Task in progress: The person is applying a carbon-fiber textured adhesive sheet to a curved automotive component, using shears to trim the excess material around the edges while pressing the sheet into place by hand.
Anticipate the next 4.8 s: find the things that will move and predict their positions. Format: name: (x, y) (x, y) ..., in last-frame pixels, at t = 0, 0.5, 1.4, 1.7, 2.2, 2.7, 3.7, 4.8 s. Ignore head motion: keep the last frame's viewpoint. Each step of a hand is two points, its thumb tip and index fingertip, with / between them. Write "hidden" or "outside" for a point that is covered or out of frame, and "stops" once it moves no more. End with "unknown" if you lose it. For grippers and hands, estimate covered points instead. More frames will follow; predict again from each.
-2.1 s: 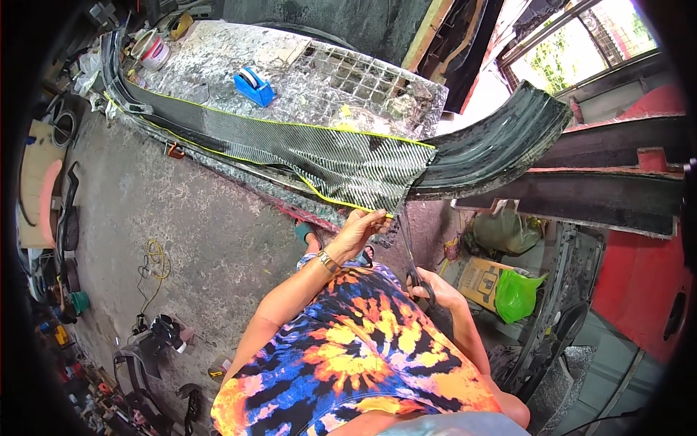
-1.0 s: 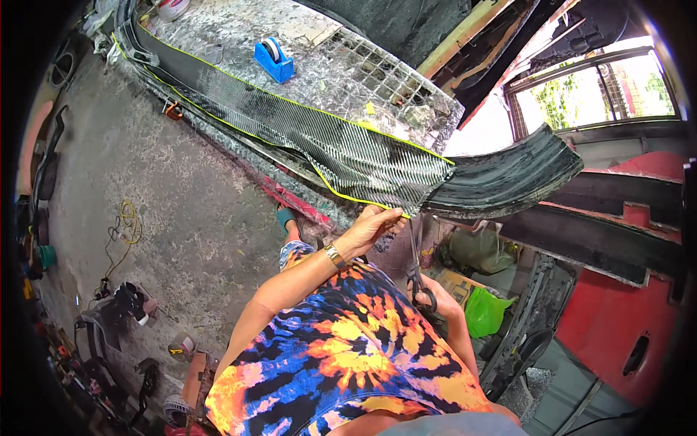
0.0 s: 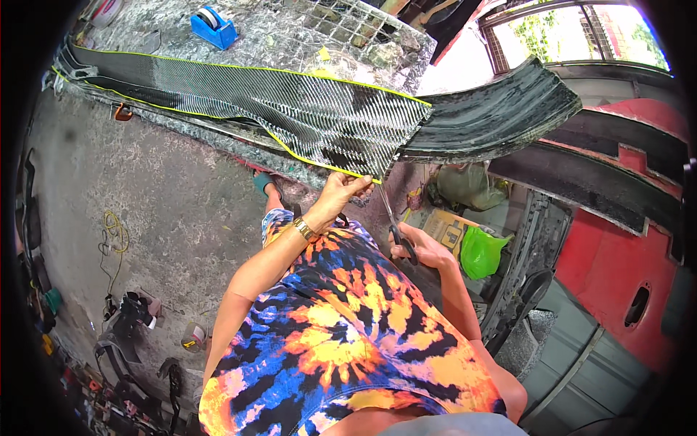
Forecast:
black-handled metal shears: (394, 227) (397, 224) (410, 236) (398, 241) (387, 253) (381, 229) (316, 227) (359, 194)
yellow-edged carbon-fiber sheet: (267, 99) (266, 99) (247, 93) stops
left hand: (369, 177)/(372, 181) (371, 174)/(376, 181) (370, 201)/(371, 205) (342, 230)/(337, 233) (322, 234)/(315, 240) (302, 235)/(294, 245) outside (341, 174)/(342, 180)
right hand: (391, 250)/(393, 243) (396, 247)/(397, 242) (413, 265)/(409, 255) (401, 262)/(397, 255) (383, 252)/(375, 248) (373, 235)/(373, 235) (334, 244)/(336, 236) (370, 193)/(368, 173)

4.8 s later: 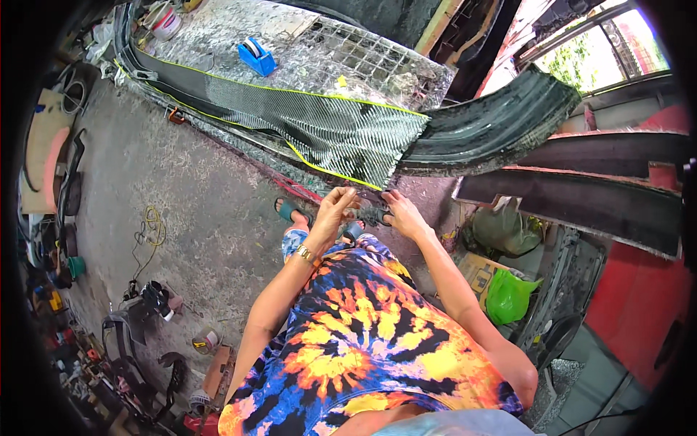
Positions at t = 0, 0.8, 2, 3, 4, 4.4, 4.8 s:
black-handled metal shears: (374, 214) (372, 198) hidden hidden hidden hidden hidden
yellow-edged carbon-fiber sheet: (283, 112) (283, 112) (268, 107) (271, 109) (288, 114) stops
left hand: (352, 188)/(354, 195) (353, 224)/(346, 235) (367, 167)/(380, 175) (369, 170)/(380, 175) (370, 176)/(383, 192) (372, 177)/(386, 195) (366, 173)/(379, 184)
right hand: (387, 217)/(387, 197) (419, 216)/(424, 218) (379, 112)/(394, 107) (381, 113)/(392, 108) outside/(298, 22) (477, 177)/(462, 188) (381, 223)/(387, 203)

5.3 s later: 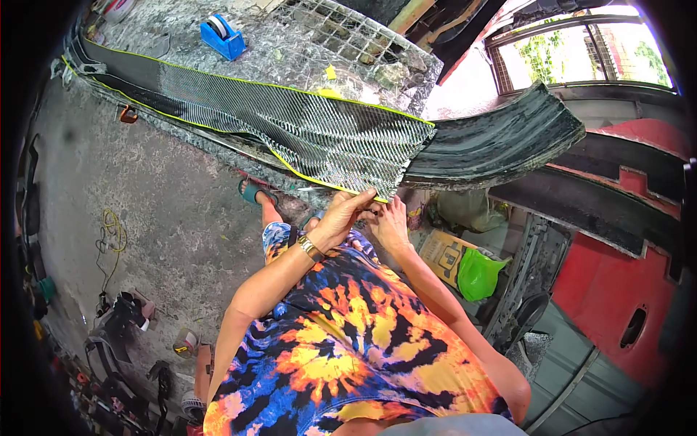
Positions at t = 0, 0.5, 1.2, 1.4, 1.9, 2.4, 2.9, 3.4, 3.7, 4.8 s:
black-handled metal shears: hidden hidden (414, 259) (408, 252) (402, 244) (401, 241) (400, 241) (399, 239) (399, 237) (398, 232)
left hand: (370, 191)/(376, 197) (373, 192)/(380, 198) (377, 198)/(382, 205) (379, 199)/(383, 204) (380, 200)/(383, 209) (380, 201)/(383, 207) (378, 201)/(382, 206) (371, 191)/(368, 183) stops
right hand: (371, 216)/(374, 206) (375, 214)/(376, 195) (414, 291)/(413, 283) (406, 281)/(408, 276) (395, 270)/(404, 266) (393, 265)/(403, 263) (393, 266)/(404, 266) (394, 262)/(403, 263) (391, 260)/(405, 263) (391, 256)/(400, 257)

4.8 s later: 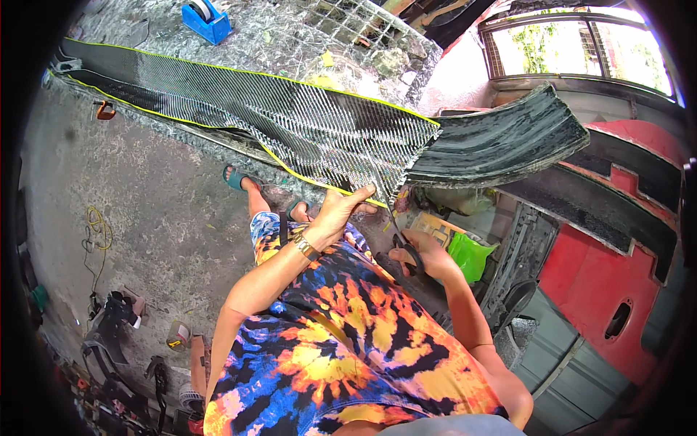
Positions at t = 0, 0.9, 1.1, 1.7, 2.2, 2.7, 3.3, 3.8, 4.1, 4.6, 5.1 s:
black-handled metal shears: (396, 229) (394, 225) (393, 223) (392, 219) (392, 219) (390, 217) (393, 216) (391, 211) stops
left hand: (371, 188)/(370, 180) (367, 184)/(364, 174) (364, 181)/(363, 172) (363, 179)/(361, 169) (360, 176)/(361, 170) (359, 177)/(358, 167) (363, 175)/(362, 167) (363, 176)/(365, 170) (362, 177)/(362, 170) stops
right hand: (390, 254)/(399, 254) (386, 248)/(397, 251) (387, 249)/(397, 251) (385, 243)/(394, 244) (386, 244)/(395, 246) (384, 243)/(393, 244) (388, 244)/(394, 244) (387, 238)/(393, 242) (388, 240)/(397, 244) (385, 238)/(394, 241) (378, 235)/(386, 238)

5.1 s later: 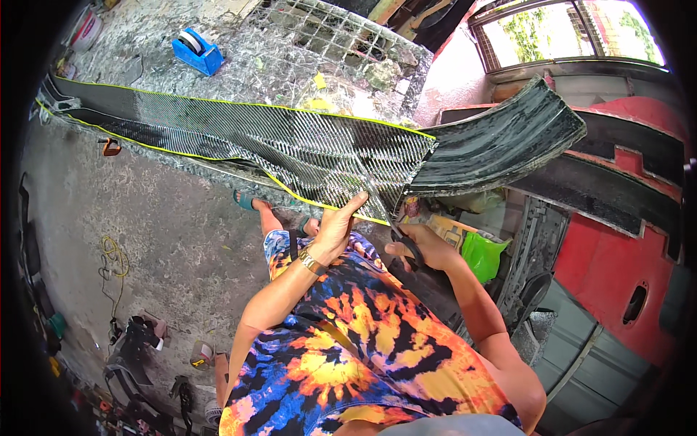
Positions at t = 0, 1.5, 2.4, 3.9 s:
black-handled metal shears: (392, 225) (383, 214) (379, 212) (397, 217)
left hand: (363, 197)/(362, 188) (360, 197)/(362, 193) (358, 201)/(359, 198) (342, 205)/(352, 186)
right hand: (385, 247)/(394, 248) (374, 237)/(379, 240) (370, 233)/(376, 238) (416, 237)/(408, 247)

